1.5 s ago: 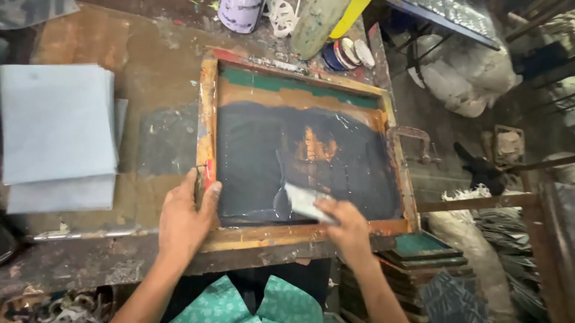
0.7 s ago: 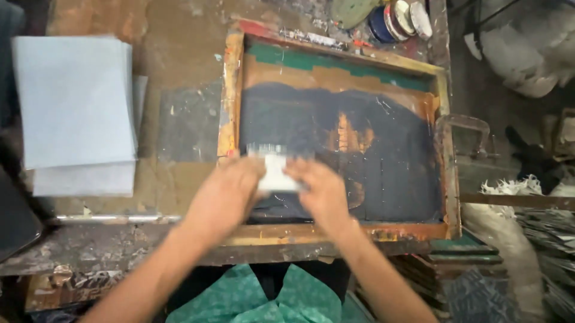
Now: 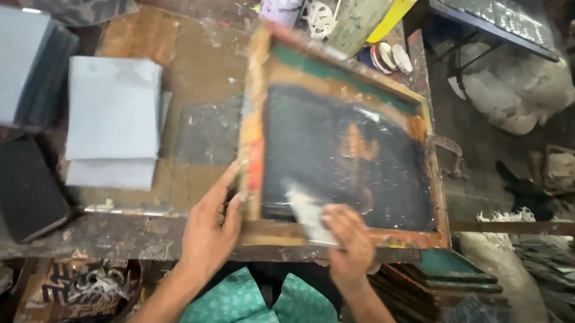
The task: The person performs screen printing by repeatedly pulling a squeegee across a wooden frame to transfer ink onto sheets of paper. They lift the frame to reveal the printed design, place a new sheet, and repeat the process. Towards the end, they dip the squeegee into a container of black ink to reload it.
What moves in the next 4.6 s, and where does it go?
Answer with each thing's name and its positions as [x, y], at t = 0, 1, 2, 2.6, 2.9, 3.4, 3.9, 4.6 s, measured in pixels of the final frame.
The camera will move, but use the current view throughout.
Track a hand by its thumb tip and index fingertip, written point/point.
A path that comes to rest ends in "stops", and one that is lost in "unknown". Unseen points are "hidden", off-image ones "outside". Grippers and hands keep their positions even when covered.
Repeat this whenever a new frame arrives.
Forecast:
wooden screen printing frame: [341, 148] [421, 137] [425, 165] [420, 152] [424, 159] [386, 149] [339, 158] [337, 139]
small white squeegee: [312, 215] [484, 201] [493, 211] [491, 201] [494, 203] [429, 203] [312, 218] [285, 203]
translucent print sheet: hidden [201, 17] outside outside outside hidden hidden hidden
translucent print sheet: hidden hidden [290, 138] [285, 154] [288, 154] [288, 154] hidden hidden
left hand: [240, 198]/[236, 164] [181, 86]/[162, 82] [290, 175]/[277, 142] [289, 143]/[266, 108] [320, 220]/[329, 183] [300, 193]/[297, 152] [244, 179]/[226, 158] [269, 228]/[271, 205]
right hand: [333, 232]/[327, 215] [500, 251]/[510, 233] [488, 238]/[499, 229] [483, 235]/[492, 225] [480, 235]/[485, 232] [427, 218]/[441, 209] [331, 233]/[324, 215] [306, 225]/[292, 203]

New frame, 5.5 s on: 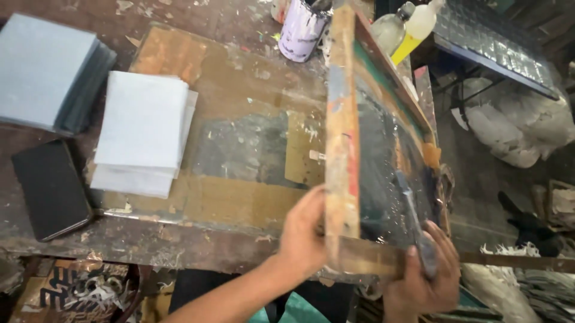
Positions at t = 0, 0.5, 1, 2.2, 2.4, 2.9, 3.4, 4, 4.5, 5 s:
wooden screen printing frame: [382, 153] [419, 167] [453, 179] [355, 175] [356, 180] [359, 176] [352, 181] [392, 159] [429, 159] [451, 159]
small white squeegee: [415, 220] [471, 235] [524, 249] [354, 226] [325, 240] [309, 155] [298, 236] [433, 225] [482, 222] [514, 219]
translucent print sheet: hidden [241, 103] [145, 20] stops
translucent print sheet: hidden hidden [222, 140] hidden hidden hidden hidden hidden [262, 147] [231, 17]
left hand: [350, 228]/[343, 192] [196, 125]/[196, 122] [220, 187]/[227, 166] [260, 191]/[257, 177] [261, 199]/[246, 181] [297, 171]/[298, 152] [263, 230]/[252, 198] [351, 229]/[347, 204] [227, 152]/[220, 154] [200, 175]/[202, 153]

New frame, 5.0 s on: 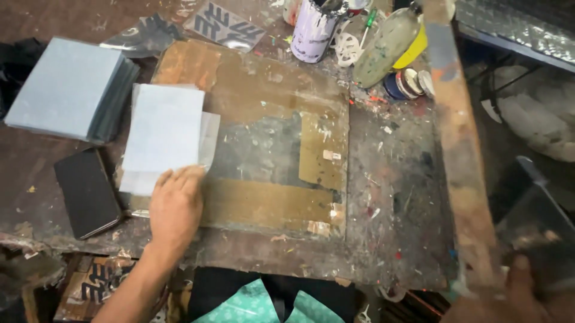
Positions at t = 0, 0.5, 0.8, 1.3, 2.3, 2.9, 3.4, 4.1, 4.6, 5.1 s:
wooden screen printing frame: [463, 157] [452, 191] [458, 199] [360, 185] [354, 177] [375, 170] [411, 170] [454, 171] [447, 187] [409, 165]
small white squeegee: [535, 220] [539, 243] [541, 242] [348, 241] [303, 251] [373, 243] [441, 240] [541, 236] [537, 246] [478, 210]
translucent print sheet: [190, 148] [302, 149] [300, 186] hidden hidden hidden [335, 157] [177, 60] stops
translucent print sheet: hidden hidden hidden hidden hidden hidden hidden [202, 154] [307, 151] [305, 178]
left hand: [199, 190]/[200, 168] [334, 208]/[325, 173] [335, 269]/[330, 220] [258, 205]/[259, 192] [286, 270]/[288, 244] [274, 224]/[275, 195] [287, 197]/[285, 195] [195, 192]/[199, 169] [337, 211]/[328, 176] [317, 239]/[314, 204]
right hand: [503, 295]/[511, 288] [527, 285]/[539, 274] [527, 287]/[531, 291] [369, 264]/[364, 240] [324, 267]/[310, 244] [386, 263]/[387, 248] unknown

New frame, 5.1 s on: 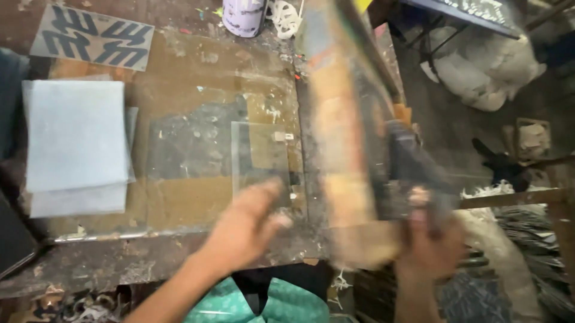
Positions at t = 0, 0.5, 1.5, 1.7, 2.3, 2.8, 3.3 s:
wooden screen printing frame: [361, 139] [298, 163] [278, 161] [271, 160] [296, 159] [313, 149] [313, 149]
small white squeegee: [422, 175] [310, 129] [288, 151] [266, 125] [276, 208] [264, 150] [265, 207]
left hand: [279, 222]/[272, 187] [191, 182]/[197, 169] [207, 186]/[196, 170] [202, 187]/[192, 170] [202, 190]/[194, 174] [248, 158]/[242, 140] [252, 235]/[251, 212]
right hand: [417, 219]/[428, 212] [334, 144]/[320, 128] [286, 135]/[284, 153] [262, 126]/[264, 125] [296, 224]/[287, 206] [285, 165]/[277, 150] [291, 227]/[276, 206]

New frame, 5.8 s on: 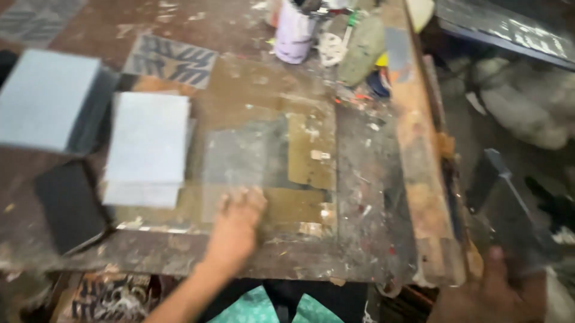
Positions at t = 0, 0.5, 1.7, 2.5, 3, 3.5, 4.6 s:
wooden screen printing frame: [420, 157] [438, 181] [352, 184] [352, 184] [382, 162] [438, 160] [444, 187]
small white squeegee: [512, 215] [536, 235] [309, 155] [309, 244] [428, 233] [522, 235] [533, 236]
translucent print sheet: [234, 172] [300, 176] hidden hidden hidden [214, 79] [157, 51]
left hand: [253, 224]/[259, 194] [335, 247]/[329, 202] [297, 167]/[294, 152] [256, 215]/[243, 192] [346, 231]/[342, 207] [191, 135]/[186, 130] [328, 263]/[322, 218]
right hand: [478, 284]/[486, 270] [500, 278]/[502, 275] [319, 170]/[312, 155] [327, 260]/[322, 241] [438, 260]/[443, 245] [530, 289]/[545, 273] [522, 258]/[529, 246]

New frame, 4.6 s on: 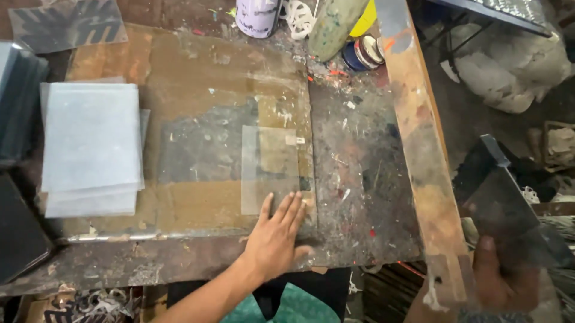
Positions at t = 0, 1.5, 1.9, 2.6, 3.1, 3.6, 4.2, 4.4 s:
wooden screen printing frame: [424, 157] [325, 163] [329, 161] [381, 148] [413, 140] [404, 130] [403, 141] [397, 147]
small white squeegee: [512, 202] [277, 244] [299, 239] [408, 220] [491, 206] [487, 204] [489, 209] [480, 209]
translucent print sheet: [270, 170] hidden hidden [287, 142] [181, 7] stops
translucent print sheet: hidden hidden hidden hidden hidden [91, 139] [154, 126] [245, 173]
left hand: [311, 251]/[301, 204] [264, 271]/[257, 237] [226, 215]/[212, 185] [244, 182]/[243, 178] [168, 141]/[124, 109] [135, 186]/[126, 164] [175, 186]/[180, 168] [278, 230]/[271, 189]
right hand: [501, 224]/[508, 212] [304, 260]/[288, 238] [324, 251]/[315, 237] unknown

